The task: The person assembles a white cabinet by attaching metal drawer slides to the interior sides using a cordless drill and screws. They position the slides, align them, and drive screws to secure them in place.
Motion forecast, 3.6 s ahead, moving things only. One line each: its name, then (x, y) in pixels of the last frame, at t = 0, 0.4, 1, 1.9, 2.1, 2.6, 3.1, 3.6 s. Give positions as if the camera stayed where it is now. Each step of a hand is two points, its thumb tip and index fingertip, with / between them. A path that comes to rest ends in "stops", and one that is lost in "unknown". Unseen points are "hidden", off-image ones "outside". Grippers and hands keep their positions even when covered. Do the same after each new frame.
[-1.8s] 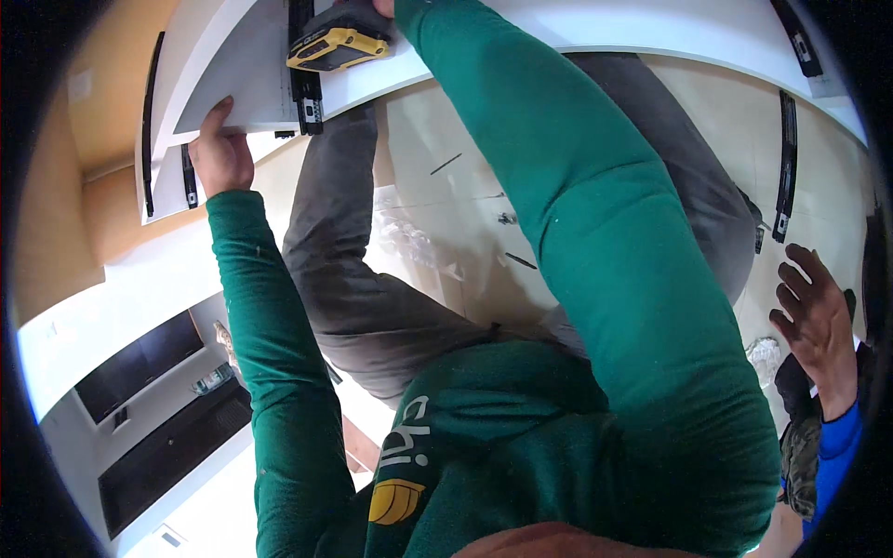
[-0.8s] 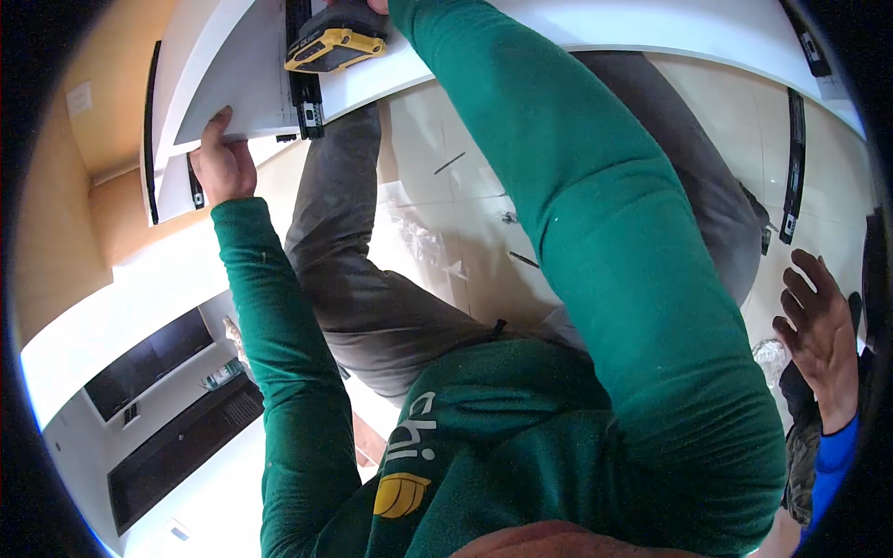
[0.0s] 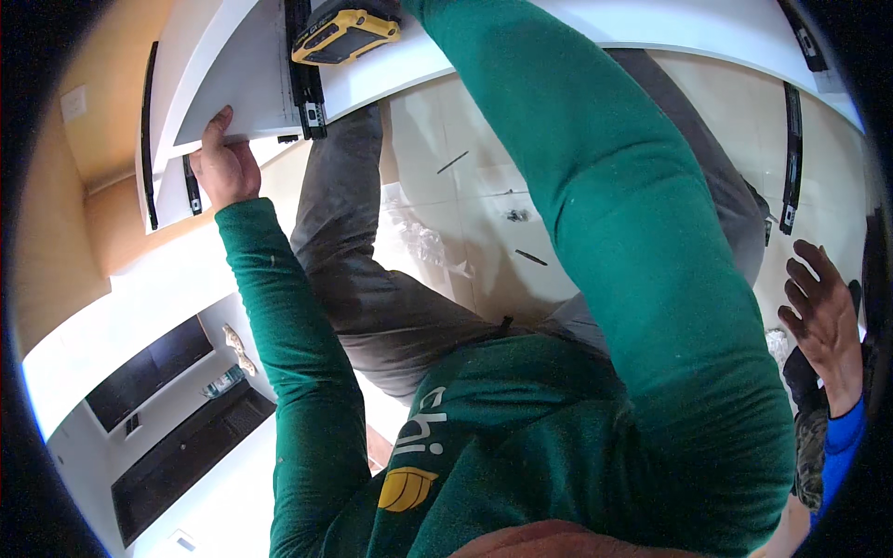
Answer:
grey and yellow cordless drill: (349, 20) (350, 21) (354, 24) (469, 45) (523, 121) (578, 241) (582, 218) (556, 235)
black metal drawer slide: (306, 73) (306, 73) (306, 73) (302, 19) (301, 18) (432, 189) (476, 157) (505, 139)
left hand: (224, 111)/(215, 100) (223, 110)/(219, 102) (217, 123)/(216, 128) (319, 53)/(319, 55) (320, 56)/(320, 54) (432, 225)/(420, 213) (476, 192)/(469, 175) (498, 176)/(498, 167)
right hand: outside outside outside outside/(433, 4) (542, 39)/(495, 56) (638, 164)/(563, 161) (623, 160)/(568, 176) (605, 180)/(559, 181)

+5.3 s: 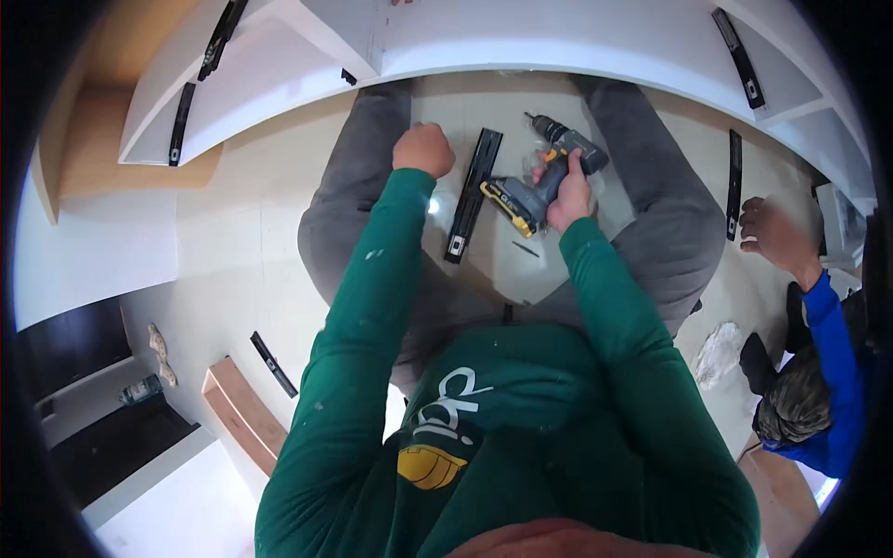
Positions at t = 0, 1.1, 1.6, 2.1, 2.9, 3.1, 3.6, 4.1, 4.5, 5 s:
left hand: (447, 145)/(440, 140) (370, 32)/(346, 37) (360, 32)/(342, 27) (361, 31)/(343, 29) (358, 33)/(338, 36) (373, 29)/(345, 40) (374, 26)/(352, 32) (305, 61)/(307, 44) (341, 101)/(330, 99) (333, 127)/(329, 117)
right hand: (577, 148)/(553, 151) outside outside outside (414, 29)/(405, 26) (418, 20)/(412, 15) outside (440, 103)/(420, 101) (451, 165)/(458, 160) (450, 206)/(456, 194)

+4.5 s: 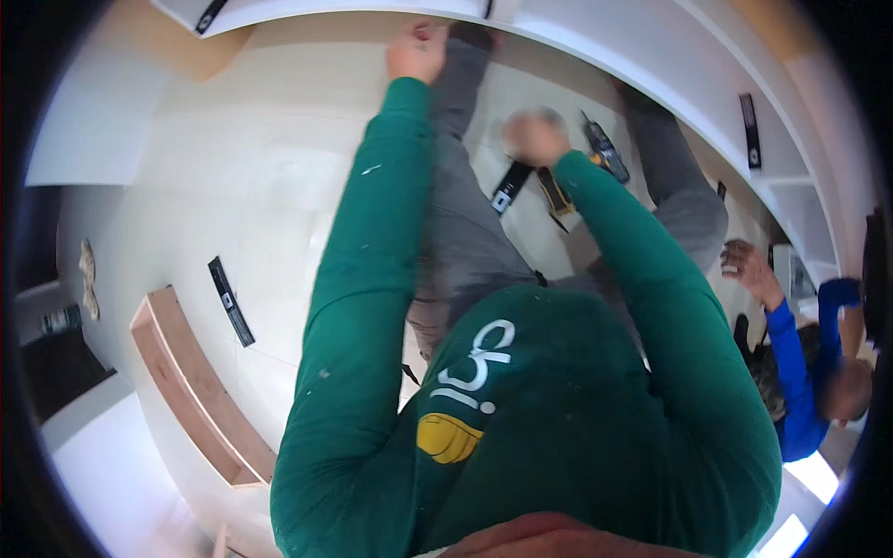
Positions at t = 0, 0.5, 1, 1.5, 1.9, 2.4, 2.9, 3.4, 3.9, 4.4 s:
black metal drawer slide: outside outside outside outside outside outside outside (508, 13) stops
left hand: (440, 32)/(421, 27) (422, 51)/(411, 43) (473, 119)/(468, 96) outside outside (446, 15)/(427, 48) (508, 29)/(491, 38) (513, 46)/(485, 50) (502, 39)/(485, 42) (504, 41)/(483, 41)
right hand: (509, 132)/(511, 131) (520, 163)/(522, 156) (688, 249)/(684, 240) (593, 189)/(591, 165) (571, 200)/(569, 178) (582, 193)/(584, 171) outside outside outside outside

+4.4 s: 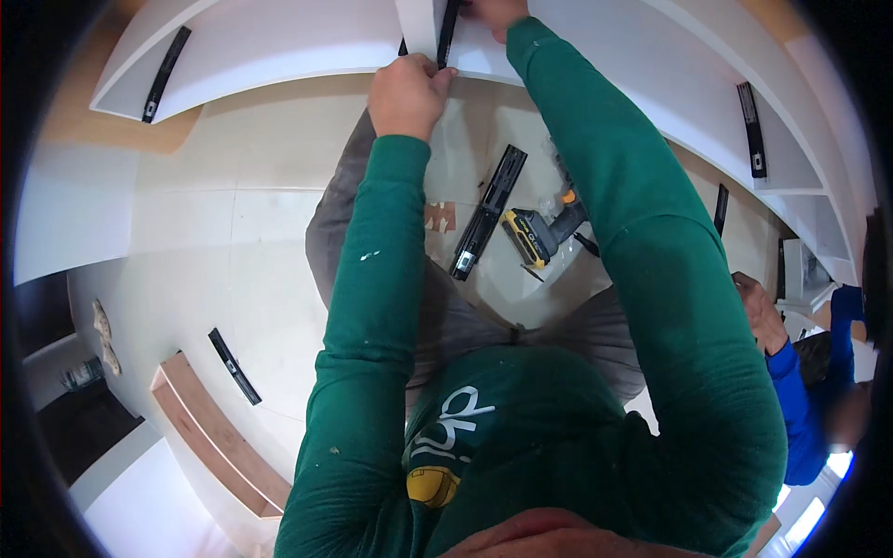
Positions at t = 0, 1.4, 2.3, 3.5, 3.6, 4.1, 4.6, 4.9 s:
black metal drawer slide: (488, 212) (489, 192) (687, 314) (300, 245) (301, 242) (298, 205) (307, 200) (301, 198)
black metal drawer slide: (448, 31) (461, 24) (461, 24) (461, 24) (449, 17) (429, 28) (448, 20) (428, 22)
left hand: (453, 73)/(429, 77) (489, 196)/(475, 189) (568, 101)/(570, 118) (300, 261)/(289, 243) (304, 251)/(295, 234) (311, 236)/(302, 222) (310, 231)/(299, 225) (295, 221)/(289, 221)
right hand: outside (548, 206)/(547, 193) (663, 294)/(617, 268) outside outside outside outside outside

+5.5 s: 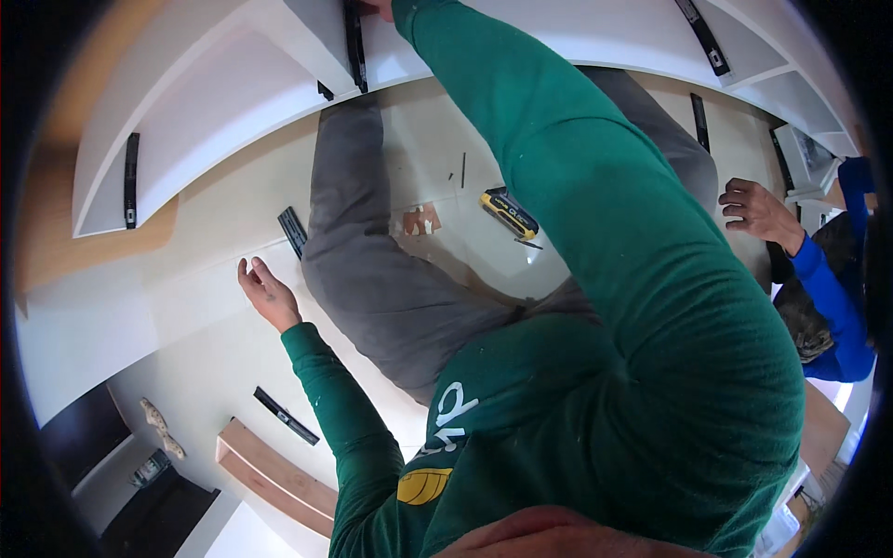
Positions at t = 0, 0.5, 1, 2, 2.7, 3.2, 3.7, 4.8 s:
black metal drawer slide: (354, 42) (345, 57) (345, 40) (334, 45) (338, 37) (342, 48) (362, 53) (354, 48)
left hand: (254, 254)/(245, 255) (338, 124)/(319, 138) (347, 84)/(312, 109) (341, 83)/(314, 109) (345, 81)/(315, 106) (359, 78)/(332, 105) (395, 71)/(372, 98) (384, 109)/(347, 122)
right hand: outside (418, 14)/(413, 7) outside (547, 1)/outside outside outside outside outside

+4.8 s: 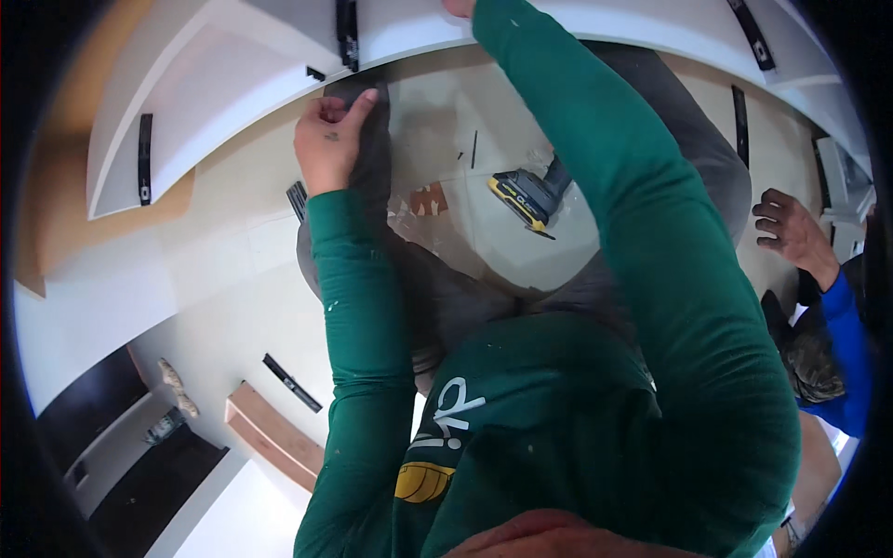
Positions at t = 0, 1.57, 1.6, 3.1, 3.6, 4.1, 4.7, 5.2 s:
left hand: (380, 86)/(345, 100) (317, 99)/(284, 113) (326, 103)/(296, 113) (468, 109)/(505, 128) (496, 82)/(520, 105) (501, 92)/(510, 111) (492, 111)/(496, 120) (494, 89)/(506, 102)
right hand: outside outside outside (568, 179)/(561, 166) (577, 165)/(551, 165) (546, 199)/(540, 176) (542, 199)/(551, 149) (544, 199)/(553, 140)

